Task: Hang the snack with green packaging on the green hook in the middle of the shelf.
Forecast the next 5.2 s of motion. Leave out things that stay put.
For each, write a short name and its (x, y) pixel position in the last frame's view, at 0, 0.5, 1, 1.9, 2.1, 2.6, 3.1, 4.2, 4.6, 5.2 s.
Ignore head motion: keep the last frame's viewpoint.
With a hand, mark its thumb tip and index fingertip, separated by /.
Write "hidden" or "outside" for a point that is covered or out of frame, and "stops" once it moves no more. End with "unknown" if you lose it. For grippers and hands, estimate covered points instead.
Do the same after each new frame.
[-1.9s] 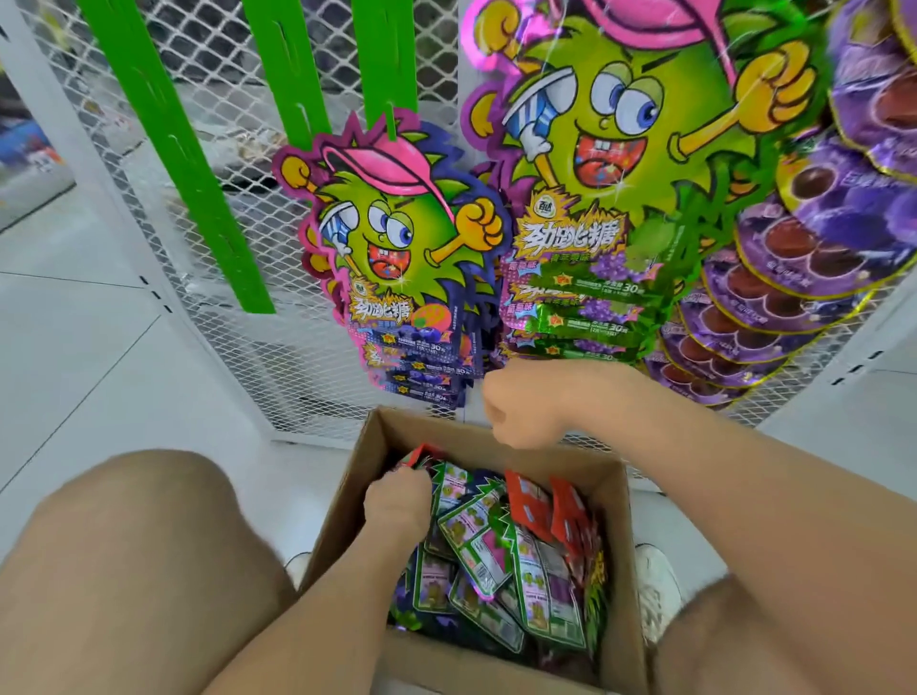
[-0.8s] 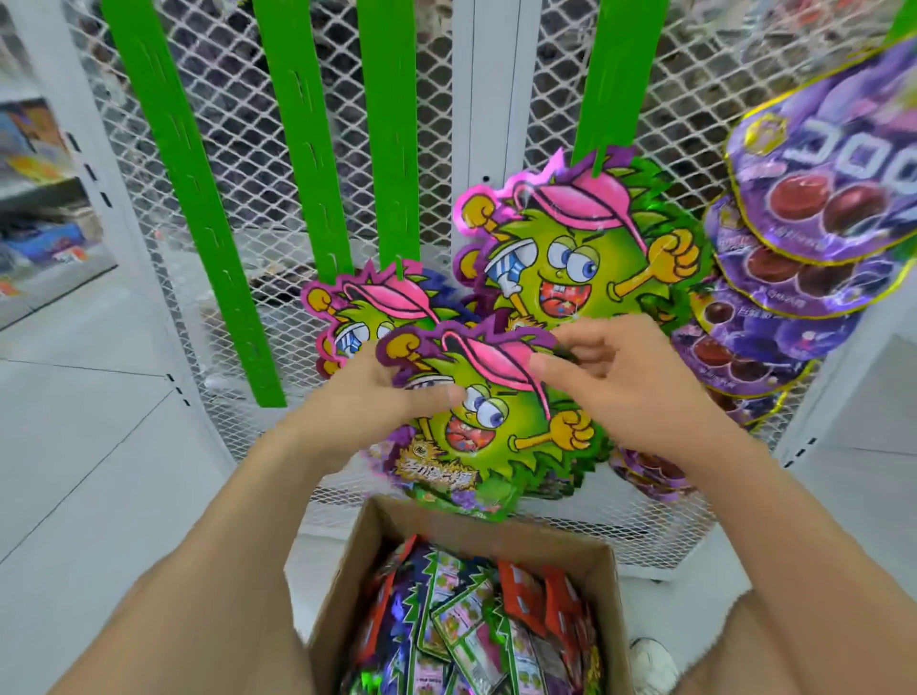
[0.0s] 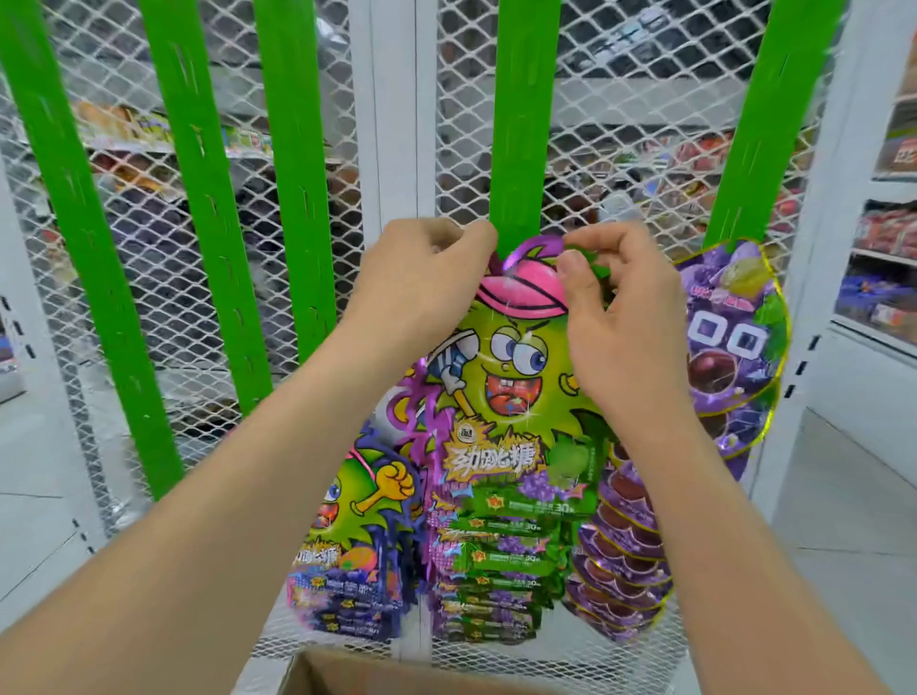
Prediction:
green cartoon candy packet: (516, 380) (529, 365) (524, 379) (488, 397) stops
blue and pink cartoon candy packet: hidden hidden hidden hidden outside outside outside (328, 508) (320, 465) (320, 483)
left hand: (481, 226)/(472, 276) (539, 224)/(501, 260) (528, 234)/(516, 282) outside outside outside outside (278, 354)/(303, 365) (296, 326)/(334, 373) (299, 351)/(283, 412)
right hand: (570, 256)/(569, 244) (580, 234)/(579, 227) (556, 244)/(554, 236) (498, 680)/(522, 688) (500, 676)/(524, 676) (491, 659)/(509, 681) outside/(451, 692) (344, 443)/(344, 415) (341, 364)/(363, 370) (355, 401)/(360, 419)

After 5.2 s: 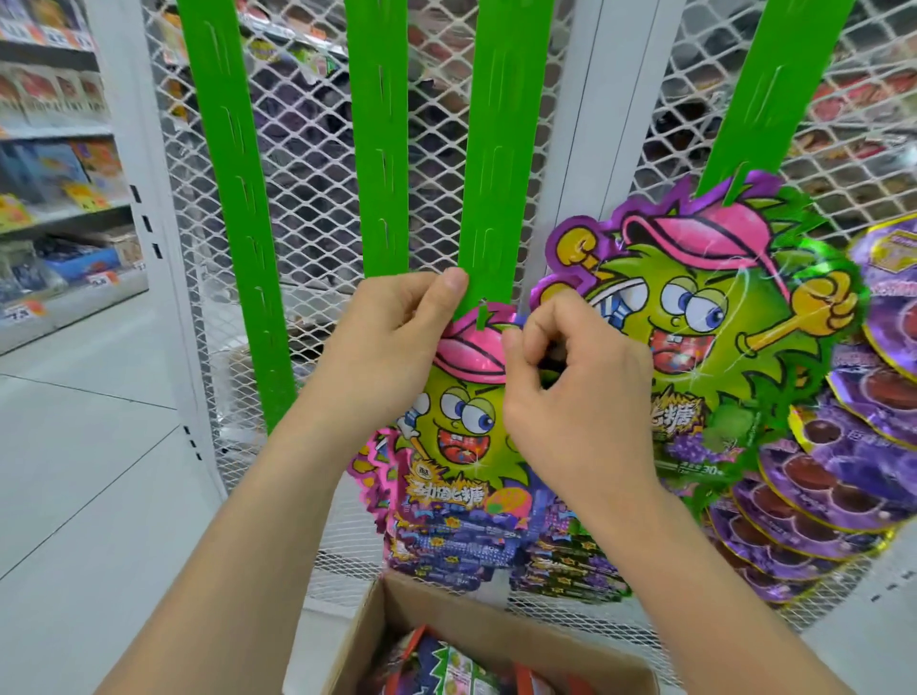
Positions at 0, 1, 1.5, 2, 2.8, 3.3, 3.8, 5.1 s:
blue and pink cartoon candy packet: hidden outside outside outside (492, 527) (502, 351) (492, 372) (452, 349)
left hand: (461, 270)/(433, 339) outside outside outside/(488, 656) (490, 392)/(464, 451) (437, 199)/(469, 227) (483, 217)/(508, 250) outside
right hand: (517, 335)/(535, 356) (591, 638)/(606, 649) (566, 620)/(593, 623) (545, 645)/(546, 634) (512, 441)/(515, 458) (538, 207)/(540, 216) (535, 191)/(533, 228) (587, 643)/(610, 649)

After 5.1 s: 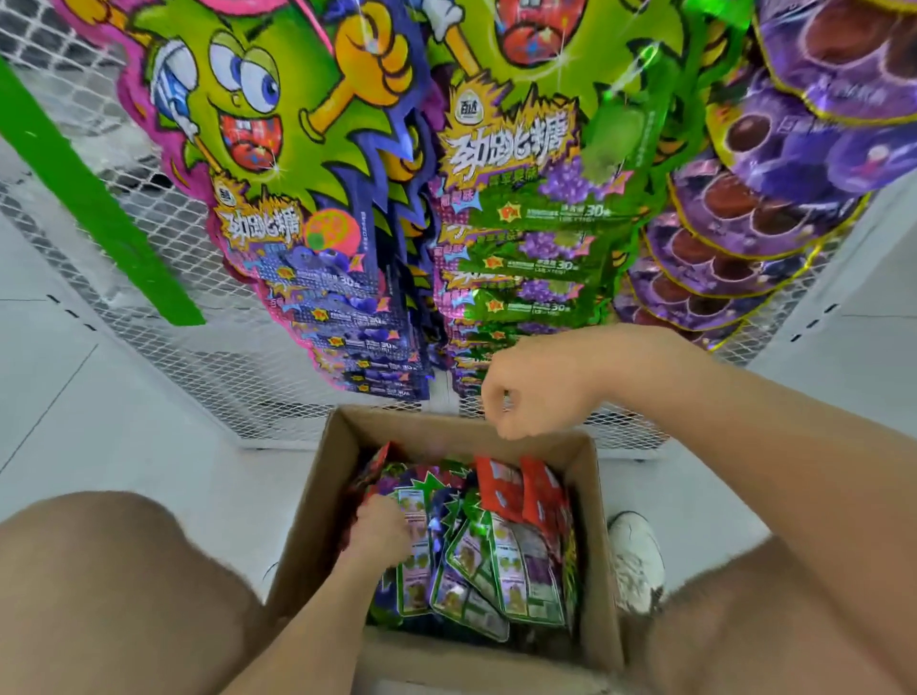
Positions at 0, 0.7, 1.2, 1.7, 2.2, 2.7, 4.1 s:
blue and pink cartoon candy packet: (408, 545) (435, 498) (458, 500) (323, 262) (286, 7) outside (234, 30)
left hand: (405, 526)/(378, 513) (434, 446)/(402, 445) (314, 344)/(364, 316) outside outside outside (203, 93)/(203, 63)
right hand: (502, 418)/(526, 420) (427, 366)/(472, 394) (478, 413)/(477, 395) (347, 194)/(340, 163) outside outside (326, 160)/(281, 150)

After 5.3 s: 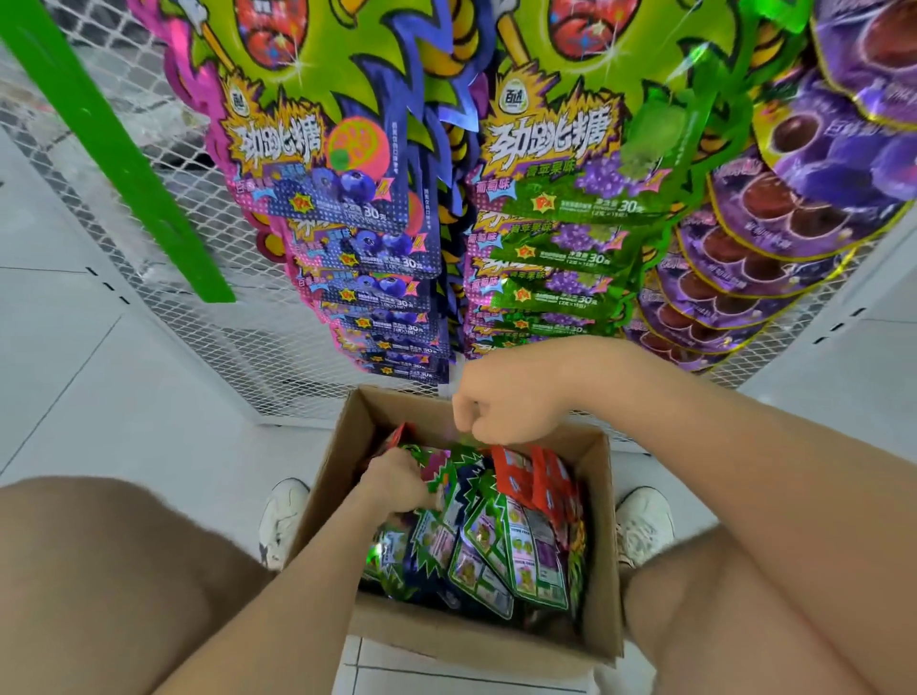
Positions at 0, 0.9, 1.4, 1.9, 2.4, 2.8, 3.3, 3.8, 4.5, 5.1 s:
blue and pink cartoon candy packet: (437, 516) (412, 380) outside outside outside outside stops
green cartoon candy packet: hidden hidden hidden hidden hidden hidden hidden (461, 526) (483, 485) (466, 422)
left hand: (441, 507)/(418, 490) (373, 243)/(352, 300) outside unknown
right hand: (488, 416)/(481, 408) (440, 284)/(472, 299) outside unknown

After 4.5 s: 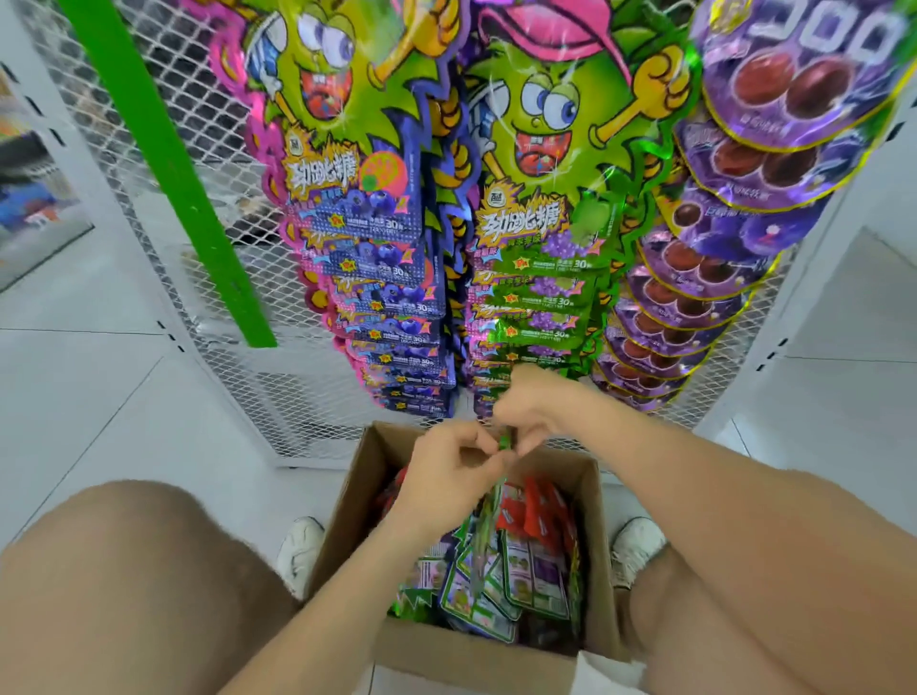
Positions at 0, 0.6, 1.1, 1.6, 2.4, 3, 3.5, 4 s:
green cartoon candy packet: (487, 523) (469, 461) (473, 309) (568, 160) (565, 148) (543, 152) stops
left hand: (510, 455)/(497, 469) (413, 385)/(421, 408) (419, 174)/(428, 159) outside outside (530, 81)/(538, 55) (470, 537)/(466, 538) (493, 557)/(491, 561)
right hand: (501, 428)/(512, 424) (478, 407)/(467, 377) (469, 199)/(463, 194) outside outside (564, 173)/(544, 163) (536, 471)/(552, 476) (531, 450)/(536, 452)

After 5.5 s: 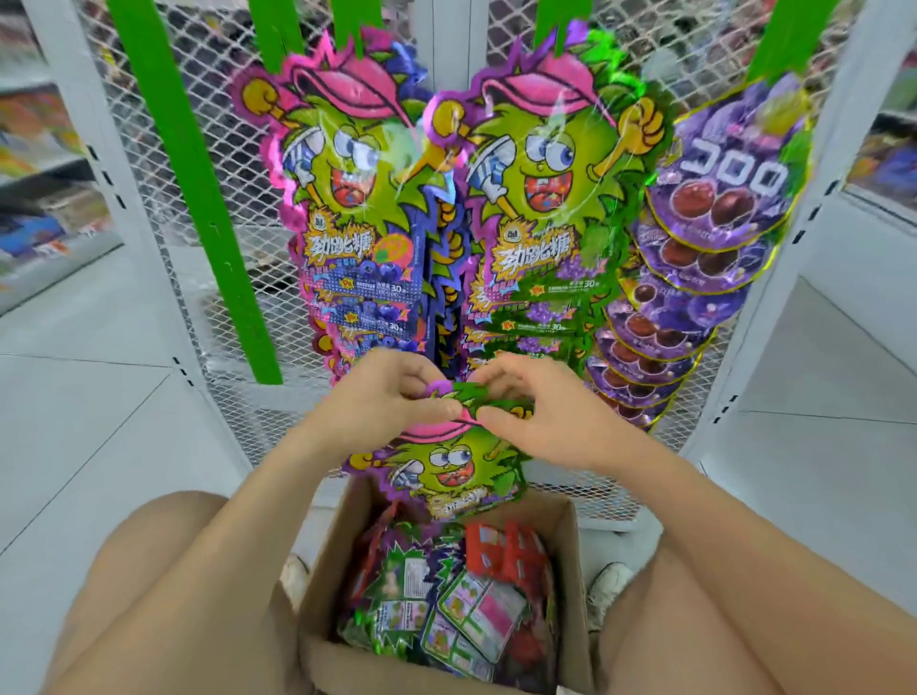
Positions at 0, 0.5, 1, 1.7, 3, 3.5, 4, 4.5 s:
green cartoon candy packet: (451, 459) (551, 203) (587, 94) (536, 137) (556, 132) stops
blue and pink cartoon candy packet: (476, 623) hidden hidden hidden (471, 561) (451, 511) (419, 462) (372, 342)
left hand: (464, 408)/(446, 404) (570, 32)/outside outside outside (457, 543)/(453, 545) (417, 437)/(413, 457) (365, 438)/(379, 430) (397, 259)/(368, 231)
right hand: (481, 415)/(472, 394) (623, 56)/(633, 4) outside (621, 1)/outside (516, 473)/(514, 477) (486, 481)/(494, 465) (475, 440)/(487, 378) (408, 257)/(418, 286)

